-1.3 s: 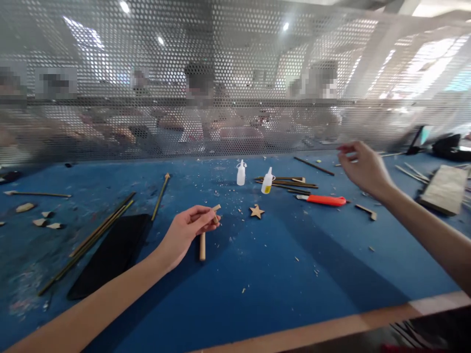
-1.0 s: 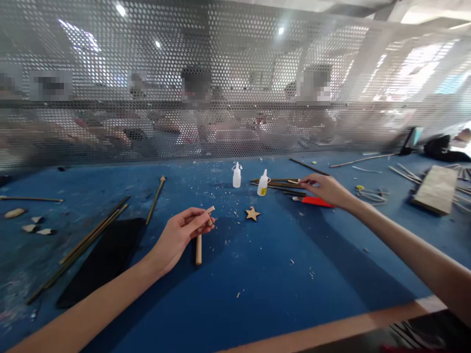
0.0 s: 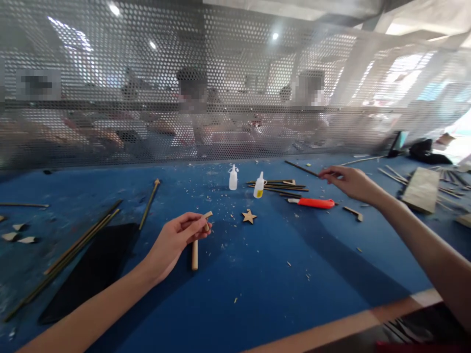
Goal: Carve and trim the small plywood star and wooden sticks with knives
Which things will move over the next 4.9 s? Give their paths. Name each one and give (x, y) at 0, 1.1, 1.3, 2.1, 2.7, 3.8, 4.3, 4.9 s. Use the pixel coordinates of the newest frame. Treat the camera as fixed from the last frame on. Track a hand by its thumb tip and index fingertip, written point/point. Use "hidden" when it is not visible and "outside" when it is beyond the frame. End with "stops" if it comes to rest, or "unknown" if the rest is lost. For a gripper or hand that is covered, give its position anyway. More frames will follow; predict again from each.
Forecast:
thin brown wooden stick: (316, 176) (285, 203) (252, 218) (251, 215) (251, 216) (251, 222) stops
left hand: (206, 219)/(208, 221) (203, 218)/(205, 217) (200, 214)/(202, 214) (204, 222)/(206, 217) (204, 221)/(207, 219) (207, 224)/(207, 222) (208, 225)/(208, 224) (205, 222)/(209, 216)
right hand: (326, 176)/(320, 176) (314, 211)/(309, 209) (282, 217)/(279, 217) (277, 216)/(277, 217) (277, 217)/(276, 216) (276, 223)/(277, 226) (275, 223)/(277, 227) (270, 230)/(267, 222)

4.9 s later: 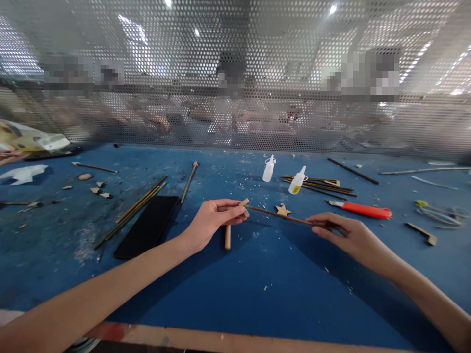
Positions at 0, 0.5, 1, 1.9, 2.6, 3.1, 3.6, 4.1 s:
thin brown wooden stick: (286, 218) (294, 214) (294, 215) (290, 219) (289, 219) (291, 219) (295, 212) (293, 217)
left hand: (245, 208)/(246, 204) (234, 193)/(245, 202) (246, 209)/(250, 212) (247, 213)/(247, 217) (248, 214)/(248, 219) (249, 214)/(249, 219) (241, 200)/(247, 206) (248, 211)/(251, 213)
right hand: (312, 231)/(306, 223) (324, 220)/(317, 221) (325, 219)/(319, 228) (319, 221)/(314, 231) (319, 222)/(314, 232) (320, 220)/(315, 230) (327, 215)/(321, 227) (325, 219)/(320, 230)

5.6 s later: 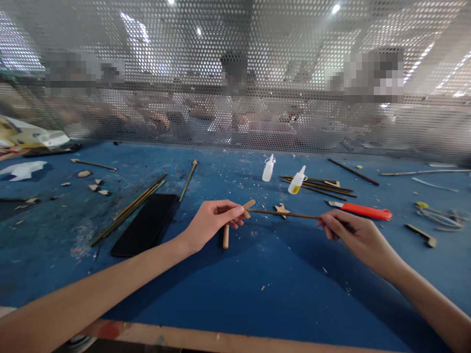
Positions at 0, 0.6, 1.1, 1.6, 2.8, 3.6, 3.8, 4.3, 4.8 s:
small V-shaped plywood piece: (247, 208) (247, 211) (248, 213) (286, 168) (278, 168) stops
thin brown wooden stick: (291, 215) (290, 218) (290, 219) (330, 187) (305, 172) stops
left hand: (244, 210)/(248, 214) (246, 213)/(249, 215) (247, 215)/(249, 218) (234, 193)/(244, 203) (228, 192)/(245, 198) (263, 194)/(314, 213) (239, 243)/(233, 265) (216, 245)/(206, 262) (212, 238)/(217, 242)
right hand: (323, 218)/(319, 229) (319, 221)/(314, 231) (320, 221)/(315, 232) (370, 194)/(354, 204) (327, 162)/(325, 160) (274, 258)/(250, 243) (376, 179)/(363, 160) (438, 210)/(441, 213) outside

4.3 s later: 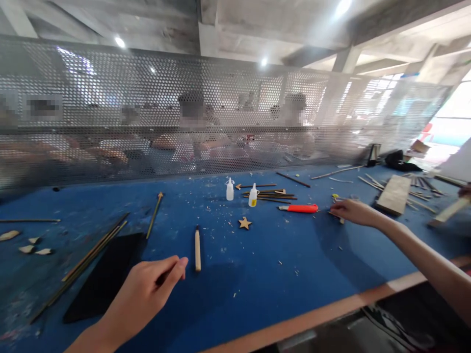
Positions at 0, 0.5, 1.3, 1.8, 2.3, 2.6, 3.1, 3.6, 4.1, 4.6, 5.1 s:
small plywood star: (244, 224) (244, 224) (244, 224) (236, 224) (210, 229) (212, 230) (211, 231) (211, 231) (211, 230) (211, 234) (215, 237)
red utility knife: (300, 208) (300, 208) (300, 208) (283, 190) (235, 218) (229, 228) (226, 234) (225, 236) (227, 233) (231, 220) (235, 250)
left hand: (185, 263)/(178, 283) (181, 258)/(186, 261) (223, 231)/(223, 225) (236, 227)/(234, 223) (210, 232)/(211, 227) (211, 231)/(212, 231) (213, 231)/(213, 236) (212, 232)/(210, 237) (212, 231)/(212, 234) (210, 238)/(213, 236) (214, 245)/(215, 243)
right hand: (333, 197)/(336, 198) (365, 186)/(367, 182) (289, 205)/(284, 204) (283, 196)/(281, 198) (233, 224)/(231, 223) (231, 234)/(221, 217) (232, 243)/(222, 224) (233, 249)/(223, 229) (235, 240)/(224, 225) (238, 232)/(230, 211) (240, 255)/(229, 236)

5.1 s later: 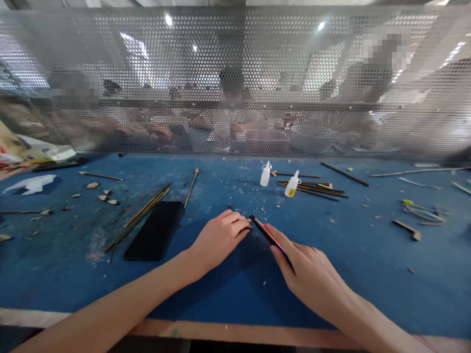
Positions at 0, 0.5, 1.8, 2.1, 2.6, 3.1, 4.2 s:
right hand: (277, 248)/(265, 225) (277, 254)/(264, 229) (271, 254)/(259, 229) (268, 253)/(259, 228) (277, 253)/(268, 234) (271, 254)/(264, 233) (274, 255)/(267, 234)

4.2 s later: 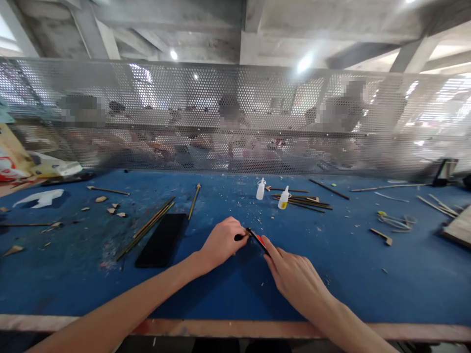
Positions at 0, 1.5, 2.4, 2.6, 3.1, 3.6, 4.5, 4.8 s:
wooden-handled carving knife: hidden (231, 236) (259, 194) (277, 202) (287, 225) (277, 235) (269, 242) (270, 243)
small plywood star: (247, 233) (225, 212) (243, 206) (252, 216) (250, 226) stops
red utility knife: (262, 244) (298, 226) (303, 234) stops
left hand: (249, 236)/(246, 242) (225, 212)/(225, 207) (246, 206)/(242, 205) (254, 218)/(251, 215) (251, 227)/(251, 223) stops
right hand: (269, 256)/(262, 238) (293, 226)/(292, 219) (263, 197)/(258, 194) (274, 201)/(274, 202) (272, 218)/(271, 221) (264, 226)/(262, 228) (264, 236)/(257, 236) (264, 236)/(257, 236)

